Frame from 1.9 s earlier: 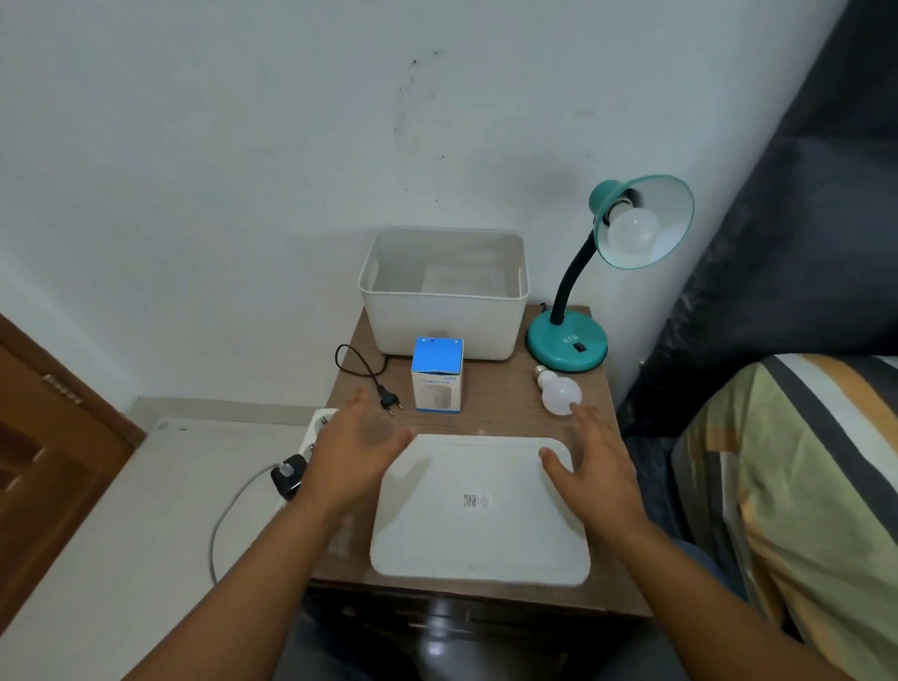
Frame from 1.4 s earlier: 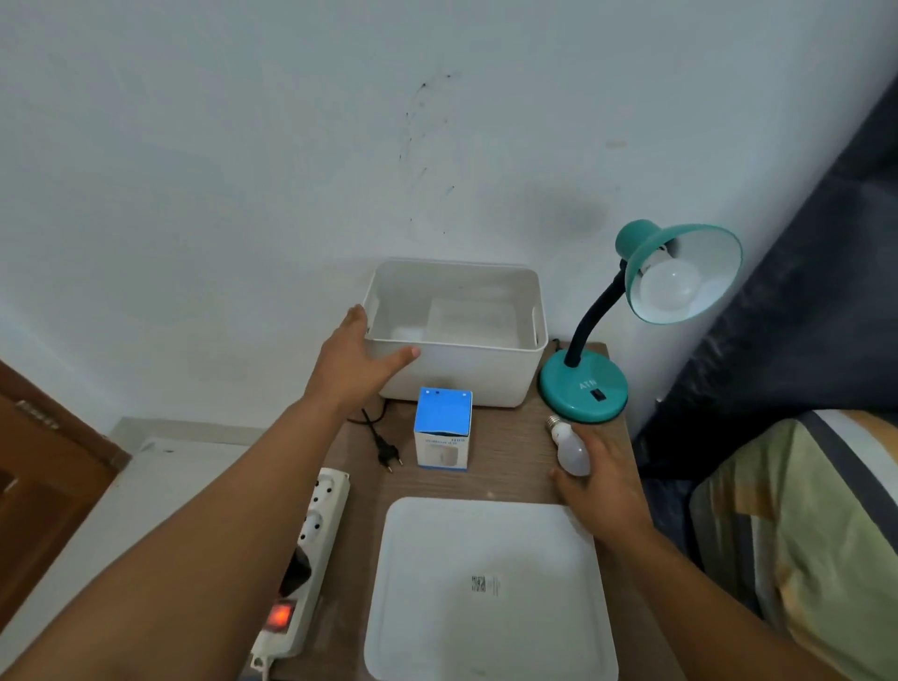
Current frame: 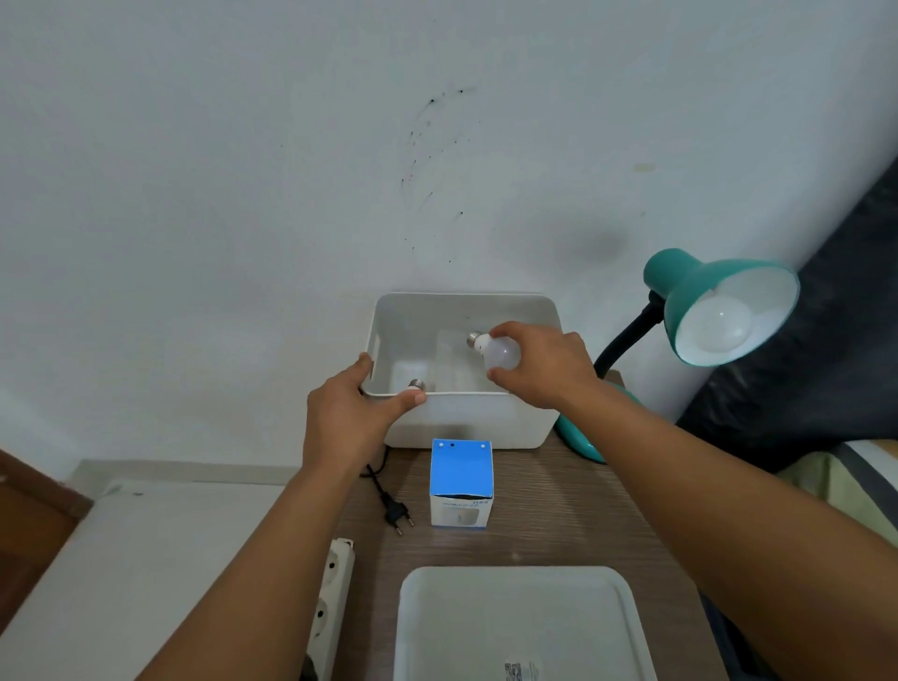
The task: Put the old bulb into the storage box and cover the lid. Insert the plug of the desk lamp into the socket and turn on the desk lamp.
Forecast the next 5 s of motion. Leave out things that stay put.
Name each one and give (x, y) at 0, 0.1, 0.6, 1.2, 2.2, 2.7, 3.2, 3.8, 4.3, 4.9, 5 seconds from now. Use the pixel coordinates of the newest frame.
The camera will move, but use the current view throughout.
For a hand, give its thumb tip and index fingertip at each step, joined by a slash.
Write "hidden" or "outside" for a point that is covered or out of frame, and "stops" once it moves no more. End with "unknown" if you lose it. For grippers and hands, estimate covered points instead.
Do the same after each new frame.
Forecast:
white light bulb: (498, 351) (498, 353) (510, 355) (519, 370) (519, 370) (519, 370) hidden hidden hidden hidden hidden
white storage box lid: (522, 657) (522, 657) (522, 657) (522, 657) (521, 670) (537, 562) (484, 383) (466, 339) stops
left hand: (424, 384)/(364, 346) (424, 383)/(363, 346) (413, 390)/(376, 358) (437, 629)/(387, 553) outside outside/(398, 582) (416, 474)/(369, 382) (411, 393)/(372, 335) (410, 390)/(376, 335) (343, 467)/(309, 405) (326, 508)/(290, 443)
right hand: (490, 364)/(493, 328) (492, 366)/(494, 332) (512, 352)/(521, 312) (603, 589)/(608, 519) outside/(623, 668) outside/(671, 579) (561, 477)/(584, 375) (524, 396)/(545, 327) (523, 398)/(542, 332) (545, 465)/(555, 391) (529, 499)/(536, 425)

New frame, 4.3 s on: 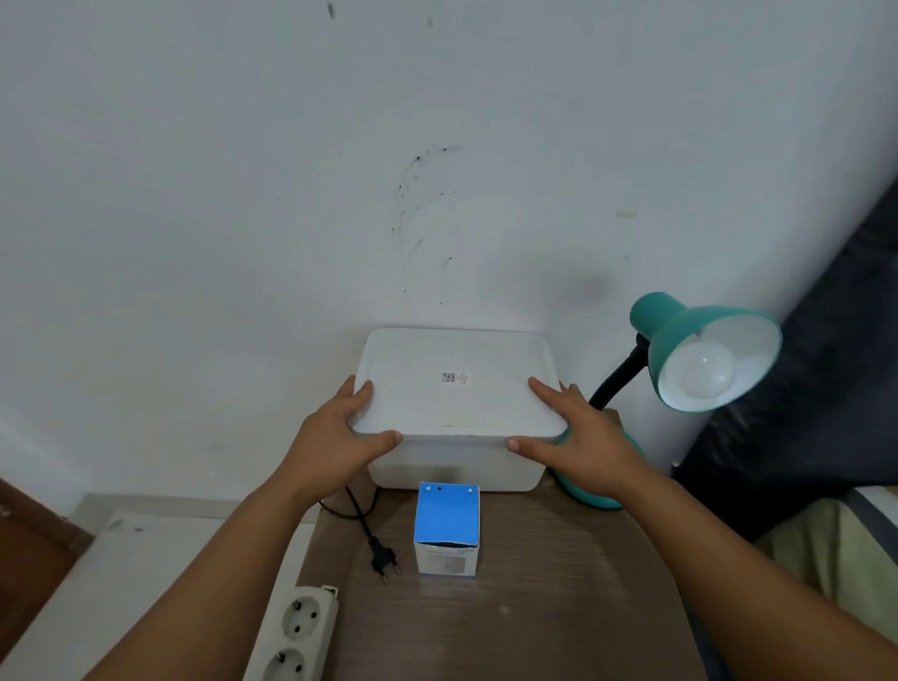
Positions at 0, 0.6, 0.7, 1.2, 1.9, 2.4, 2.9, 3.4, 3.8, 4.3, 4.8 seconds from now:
black lamp plug: (382, 557) (382, 557) (382, 557) (382, 557) (381, 554) (361, 572) (298, 614) stops
left hand: (397, 433)/(367, 377) (324, 514)/(294, 449) (304, 557)/(274, 488) (278, 660)/(259, 591) (287, 663)/(291, 598) (285, 656)/(285, 597) (278, 658)/(284, 603) (281, 655)/(287, 603) (280, 651)/(286, 603) (280, 650)/(286, 602) (280, 659)/(288, 606)
right hand: (509, 442)/(531, 373) (526, 516)/(536, 438) (507, 553)/(514, 474) (332, 665)/(334, 587) (358, 561)/(376, 535) (334, 581)/(346, 551) (295, 623)/(286, 609) (301, 617)/(294, 600) (296, 619)/(289, 605) (296, 623)/(291, 611) (296, 624)/(283, 600)

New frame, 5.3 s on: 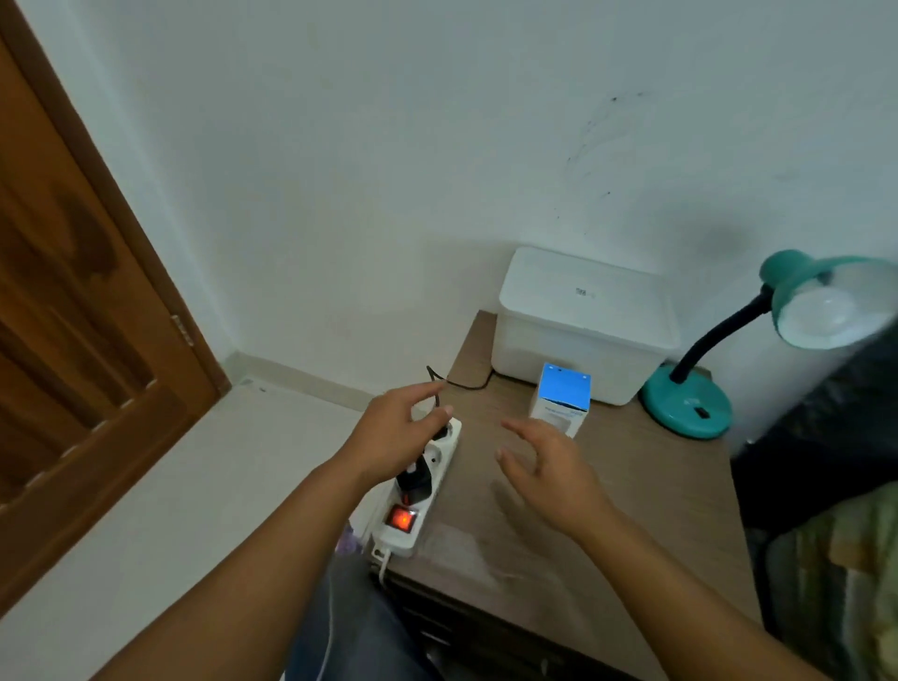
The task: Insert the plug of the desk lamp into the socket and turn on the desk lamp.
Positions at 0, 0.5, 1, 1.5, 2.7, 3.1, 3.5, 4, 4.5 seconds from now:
left hand: (450, 404)/(447, 375) (607, 476)/(599, 437) (655, 473)/(644, 434) (686, 447)/(668, 404) stops
right hand: (500, 448)/(500, 415) (635, 514)/(642, 474) (697, 499)/(715, 463) (692, 446)/(713, 411) (693, 443)/(706, 409) stops

